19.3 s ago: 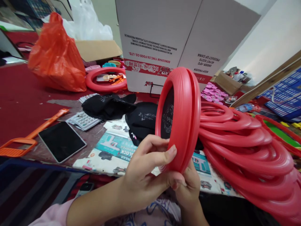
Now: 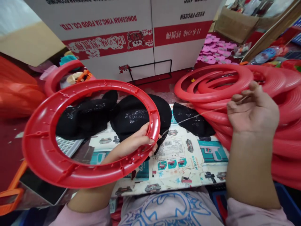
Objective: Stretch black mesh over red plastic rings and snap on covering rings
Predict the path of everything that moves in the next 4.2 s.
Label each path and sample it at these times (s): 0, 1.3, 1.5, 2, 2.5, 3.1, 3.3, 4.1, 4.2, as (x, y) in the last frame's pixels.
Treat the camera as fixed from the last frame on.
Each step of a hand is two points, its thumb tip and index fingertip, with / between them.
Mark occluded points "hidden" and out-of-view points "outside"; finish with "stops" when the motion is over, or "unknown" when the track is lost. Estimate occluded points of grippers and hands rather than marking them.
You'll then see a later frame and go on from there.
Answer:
hollow red plastic ring with pegs: (93, 133) (97, 128) (99, 129) (105, 129) (106, 133) (107, 143) (109, 146) (104, 137) (105, 137)
thin light-string wire: (193, 117) (194, 164) (197, 165) (194, 161) (194, 169) (206, 174) stops
left hand: (155, 143)/(159, 128) (158, 170)/(170, 135) (160, 170)/(171, 134) (161, 169)/(172, 138) (162, 166)/(170, 135) (168, 149)/(170, 142) (168, 155)/(174, 141) (170, 164)/(171, 136) (169, 165)/(171, 138)
right hand: (258, 85)/(254, 85) (160, 151)/(161, 154) (161, 152)/(163, 156) (163, 152)/(161, 156) (162, 148)/(164, 152) (166, 141)/(167, 144) (166, 140)/(167, 141) (168, 144)/(168, 145) (169, 144)/(167, 145)

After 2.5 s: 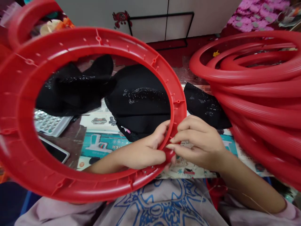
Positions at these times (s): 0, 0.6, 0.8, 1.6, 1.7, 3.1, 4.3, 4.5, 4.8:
hollow red plastic ring with pegs: (92, 114) (95, 129) (97, 133) (89, 122) (90, 121) (95, 129) (104, 147) (100, 148) (99, 152)
thin light-string wire: (214, 176) (227, 184) (230, 185) (229, 183) (230, 184) (228, 179) (237, 164) (220, 160) (224, 151)
left hand: (166, 160)/(178, 123) (176, 142)/(178, 133) (174, 147)/(182, 131) (176, 159)/(183, 128) (176, 160)/(183, 130) (178, 166)/(182, 134) (185, 165)/(181, 126) (180, 148)/(176, 125) (177, 151)/(177, 132)
right hand: (170, 141)/(171, 146) (174, 132)/(175, 136) (175, 130)/(176, 132) (177, 136)/(176, 137) (177, 136)/(176, 138) (179, 136)/(178, 138) (178, 132)/(175, 137) (175, 135)/(172, 139) (177, 135)/(175, 135)

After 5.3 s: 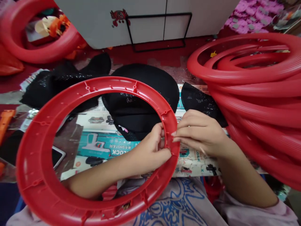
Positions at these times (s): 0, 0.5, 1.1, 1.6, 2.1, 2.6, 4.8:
hollow red plastic ring with pegs: (99, 151) (99, 151) (105, 152) (107, 152) (106, 145) (105, 144) (106, 138)
thin light-string wire: (208, 157) (213, 155) (214, 150) (217, 155) (219, 155) (211, 160) hidden
left hand: (172, 150)/(174, 131) (173, 155)/(176, 137) (175, 163)/(179, 134) (177, 167)/(177, 128) (181, 160)/(181, 131) (173, 159)/(179, 133) (174, 152)/(180, 134)
right hand: (174, 141)/(173, 139) (177, 136)/(174, 140) (174, 144)/(177, 142) (177, 145)/(177, 145) (176, 142)/(181, 144) (175, 143)/(177, 149) unknown

